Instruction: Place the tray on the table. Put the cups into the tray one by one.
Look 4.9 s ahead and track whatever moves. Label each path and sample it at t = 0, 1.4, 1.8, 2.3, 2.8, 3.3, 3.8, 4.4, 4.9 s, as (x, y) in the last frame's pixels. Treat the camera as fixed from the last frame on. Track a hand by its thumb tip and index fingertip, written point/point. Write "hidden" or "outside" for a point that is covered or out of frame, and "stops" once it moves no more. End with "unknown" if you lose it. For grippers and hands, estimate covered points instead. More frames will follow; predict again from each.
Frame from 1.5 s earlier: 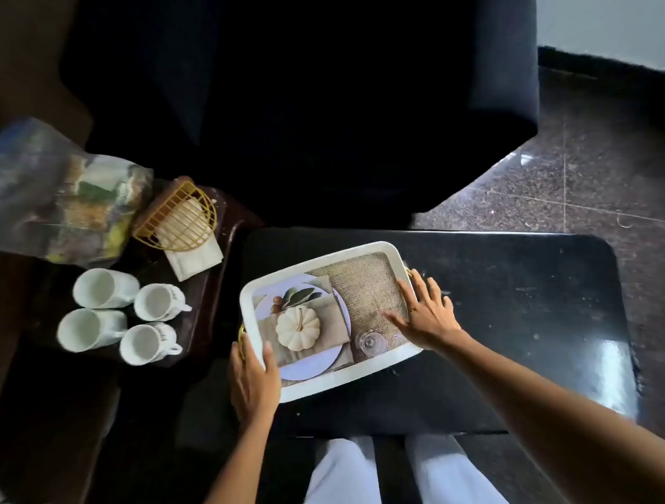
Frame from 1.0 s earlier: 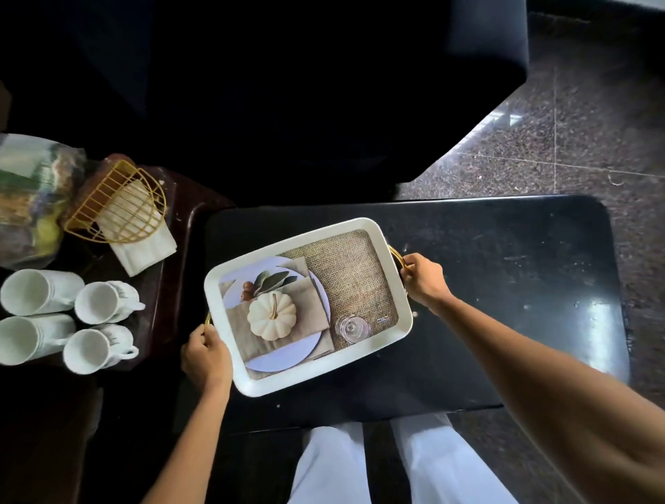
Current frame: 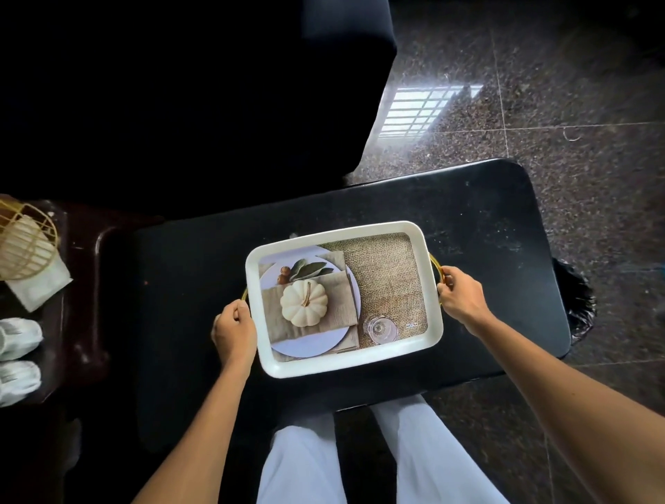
white printed tray with gold handles: (344, 298) (355, 290) stops
small white patterned cup: (16, 382) (16, 382) (10, 380) (75, 398) (259, 354) (284, 348) stops
left hand: (238, 306)/(248, 306) outside outside (5, 418)/(33, 394) (220, 363)/(236, 351) (251, 352)/(265, 347) (249, 353)/(264, 348) outside outside
right hand: (441, 286)/(436, 278) (28, 402)/(31, 383) (23, 391)/(17, 391) (97, 407)/(84, 411) (280, 360)/(280, 356) (305, 353)/(306, 348) (311, 359)/(307, 349) (127, 367)/(120, 354) (21, 348)/(23, 336)

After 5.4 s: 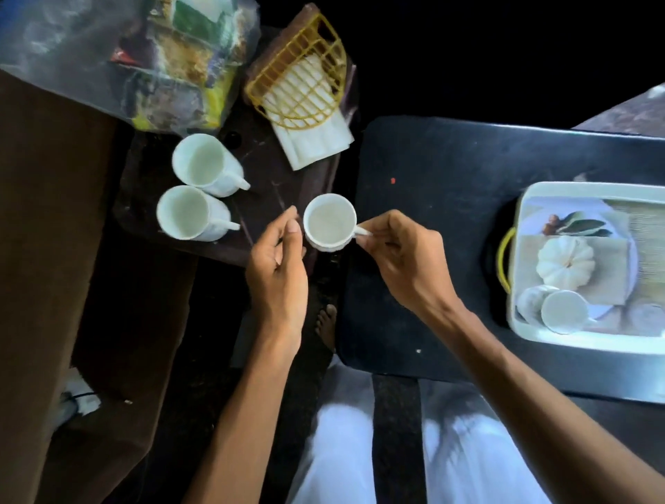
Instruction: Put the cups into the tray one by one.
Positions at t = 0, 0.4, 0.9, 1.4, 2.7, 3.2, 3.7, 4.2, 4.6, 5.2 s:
small white patterned cup: (330, 222) (551, 257) (573, 258) (563, 259) hidden hidden (562, 257) stops
tall white mug: (191, 214) (191, 214) (191, 214) (191, 214) (191, 214) (200, 215) (341, 249) (659, 284) (632, 310) (613, 319)
left hand: (289, 226)/(292, 208) (518, 252)/(522, 245) (554, 253)/(558, 251) (543, 252)/(557, 252) (132, 217)/(135, 202) (149, 216)/(163, 205) (308, 255)/(316, 242) (622, 270)/(629, 269) (600, 264)/(606, 262) (584, 266)/(586, 263)
right hand: (361, 240)/(364, 235) (575, 274)/(574, 265) (593, 269)/(590, 261) (579, 271)/(576, 262) (246, 236)/(245, 220) (228, 230)/(222, 221) (376, 255)/(374, 247) outside outside (641, 332)/(644, 327)

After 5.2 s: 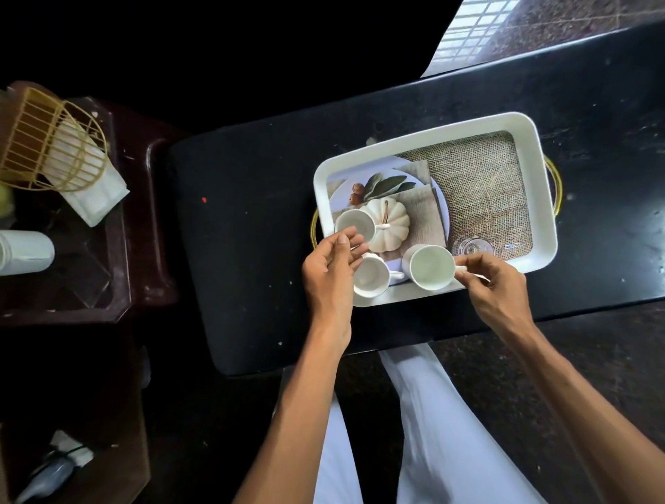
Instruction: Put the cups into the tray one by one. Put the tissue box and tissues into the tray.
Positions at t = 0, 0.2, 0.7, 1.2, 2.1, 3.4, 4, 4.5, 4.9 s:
tall white mug: (23, 253) (23, 253) (23, 253) (23, 253) (111, 261) (422, 213) (418, 216) stops
left hand: (342, 239)/(355, 233) (322, 244)/(336, 236) (87, 280)/(104, 262) outside (63, 285)/(69, 279) (396, 194)/(405, 202) (396, 196)/(400, 210) (225, 245)/(221, 221) (77, 252)/(47, 220)
right hand: (456, 271)/(453, 266) (454, 278)/(451, 266) (303, 259)/(293, 242) (46, 261)/(38, 245) (118, 262)/(129, 258) (449, 215)/(450, 211) (445, 222)/(445, 217) (333, 226)/(336, 201) (124, 243)/(137, 177)

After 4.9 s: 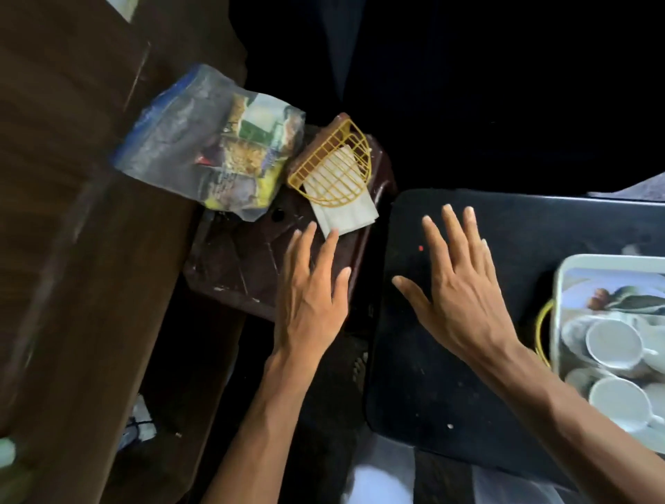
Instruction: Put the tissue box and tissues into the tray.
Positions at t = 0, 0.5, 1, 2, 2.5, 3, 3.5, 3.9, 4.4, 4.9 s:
gold wire napkin holder with wooden base: (331, 162) (331, 162) (332, 136) outside outside outside outside stops
left hand: (345, 267)/(331, 230) (357, 207)/(351, 129) (349, 180)/(325, 104) outside outside outside outside (428, 260)/(411, 221) (332, 236)/(322, 214) (335, 247)/(327, 232)
right hand: (400, 276)/(433, 220) (339, 237)/(367, 179) (398, 227)/(431, 191) outside outside outside outside (450, 288)/(483, 237) (343, 223)/(372, 189) (369, 221)/(373, 216)

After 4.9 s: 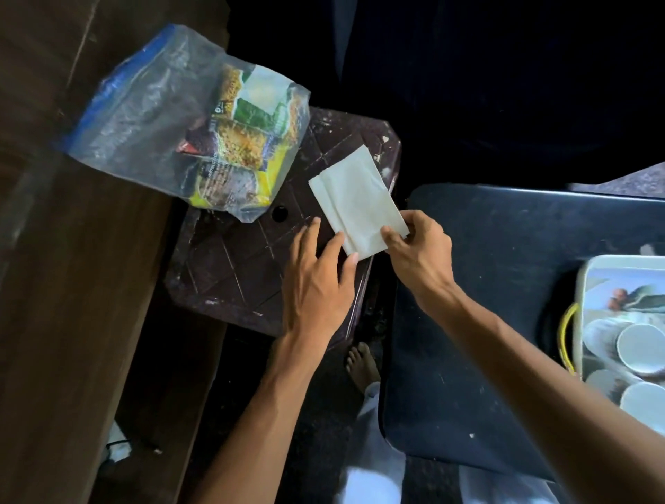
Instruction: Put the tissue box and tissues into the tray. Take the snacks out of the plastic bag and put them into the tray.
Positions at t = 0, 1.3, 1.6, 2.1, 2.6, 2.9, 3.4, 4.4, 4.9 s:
white folded tissues: (359, 203) outside outside outside outside stops
clear zip bag with blue seal: (190, 125) (190, 125) (190, 125) (190, 125) (190, 125) (190, 125) (190, 125) (349, 169) (586, 447)
left hand: (351, 253)/(339, 235) outside outside outside outside (658, 305)/(622, 252) (323, 281)/(302, 245) (241, 184)/(248, 193) unknown
right hand: (390, 222)/(392, 216) outside outside outside outside (641, 335)/(662, 281) (388, 321)/(422, 248) (503, 300)/(463, 299) unknown

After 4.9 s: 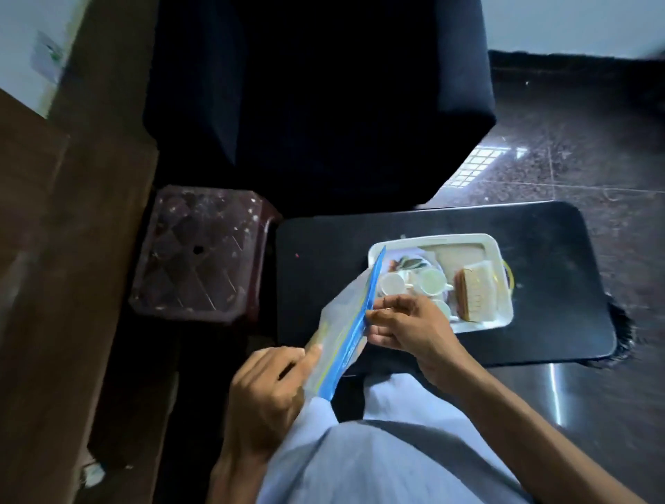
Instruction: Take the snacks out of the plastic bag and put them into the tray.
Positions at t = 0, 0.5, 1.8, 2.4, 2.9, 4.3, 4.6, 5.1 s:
clear zip bag with blue seal: (346, 327) (400, 338) (444, 311) (511, 270) (516, 268) (522, 331) (533, 324) (528, 319)
red and brown snack packet: hidden hidden hidden hidden (599, 272) (540, 348) (584, 348) outside
left hand: (301, 363)/(314, 347) (429, 429)/(443, 401) (488, 296)/(507, 328) (609, 236)/(623, 239) (613, 230)/(622, 245) (581, 284)/(590, 293) (600, 277)/(606, 289) (638, 281)/(630, 287)
right hand: (366, 316)/(367, 313) (458, 346)/(460, 341) (537, 337)/(536, 336) outside/(655, 250) outside (567, 321)/(569, 323) (619, 309)/(595, 303) outside

